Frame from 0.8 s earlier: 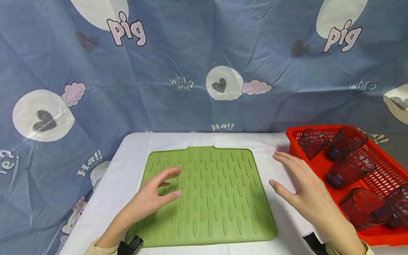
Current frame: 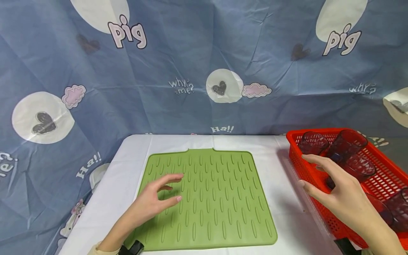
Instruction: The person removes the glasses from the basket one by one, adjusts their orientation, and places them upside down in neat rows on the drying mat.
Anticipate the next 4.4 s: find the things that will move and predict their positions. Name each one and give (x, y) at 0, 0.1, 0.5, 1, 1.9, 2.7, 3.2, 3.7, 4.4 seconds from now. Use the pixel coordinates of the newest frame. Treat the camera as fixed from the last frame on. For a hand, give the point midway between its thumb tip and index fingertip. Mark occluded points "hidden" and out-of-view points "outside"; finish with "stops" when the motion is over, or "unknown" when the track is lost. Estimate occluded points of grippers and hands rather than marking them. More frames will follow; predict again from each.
right hand: (296, 172) (300, 171) (314, 174) (336, 177) (360, 185) (355, 193) (353, 199) (352, 203) (356, 201)

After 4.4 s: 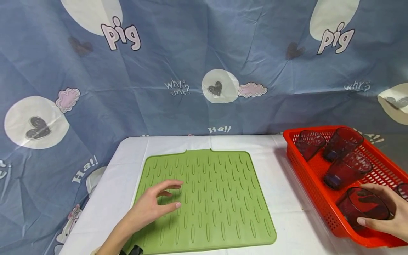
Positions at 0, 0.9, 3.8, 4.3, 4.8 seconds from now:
dark blue translucent drinking glass: (363, 208) (362, 204) hidden hidden (366, 169)

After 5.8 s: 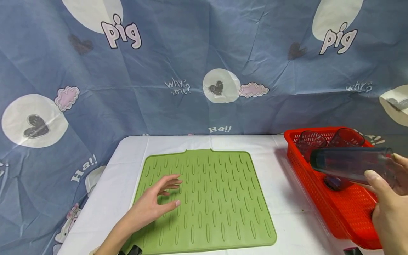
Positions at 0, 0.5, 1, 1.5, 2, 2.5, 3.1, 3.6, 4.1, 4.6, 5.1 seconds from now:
dark blue translucent drinking glass: (352, 164) (339, 162) (331, 163) (323, 160) (313, 158) (304, 156) (294, 159) (283, 161) (277, 163) (269, 165) (257, 168)
right hand: (373, 162) (358, 162) (350, 162) (341, 157) (331, 156) (322, 153) (312, 154) (301, 157) (295, 160) (286, 161) (273, 165)

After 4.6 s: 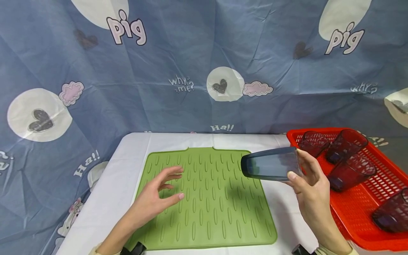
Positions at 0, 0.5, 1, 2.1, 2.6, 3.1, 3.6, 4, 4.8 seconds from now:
dark blue translucent drinking glass: (272, 164) (259, 167) (251, 171) (237, 181) (229, 188) (222, 195) (220, 197) (220, 197) (216, 193)
left hand: (179, 181) (182, 184) (186, 184) (192, 189) (197, 192) (202, 198) (203, 199) (203, 199) (198, 194)
right hand: (289, 161) (276, 165) (267, 168) (252, 180) (246, 186) (240, 192) (237, 194) (236, 193) (246, 184)

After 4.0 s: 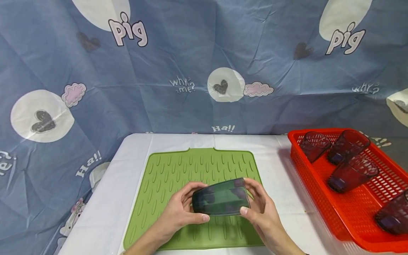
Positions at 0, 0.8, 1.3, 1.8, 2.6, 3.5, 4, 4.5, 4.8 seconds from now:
dark blue translucent drinking glass: (221, 198) (217, 193) (215, 191) (211, 188) (193, 172) (177, 160) (170, 157) (167, 155) (165, 155)
left hand: (204, 199) (199, 195) (197, 194) (192, 189) (175, 175) (159, 164) (154, 161) (150, 159) (147, 158)
right hand: (237, 194) (246, 184) (256, 179) (263, 175) (269, 172) stops

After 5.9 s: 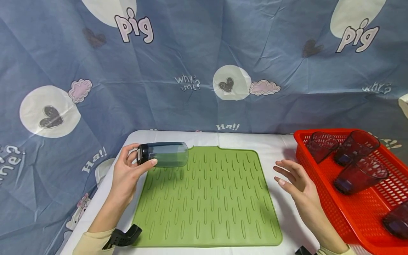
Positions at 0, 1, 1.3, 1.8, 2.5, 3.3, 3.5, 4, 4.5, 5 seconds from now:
dark blue translucent drinking glass: (163, 154) (159, 156) (157, 157) (157, 161) (156, 163) (162, 155) (163, 154) stops
left hand: (144, 154) (141, 154) (141, 154) (144, 153) (145, 154) (152, 146) (154, 144) (157, 143) stops

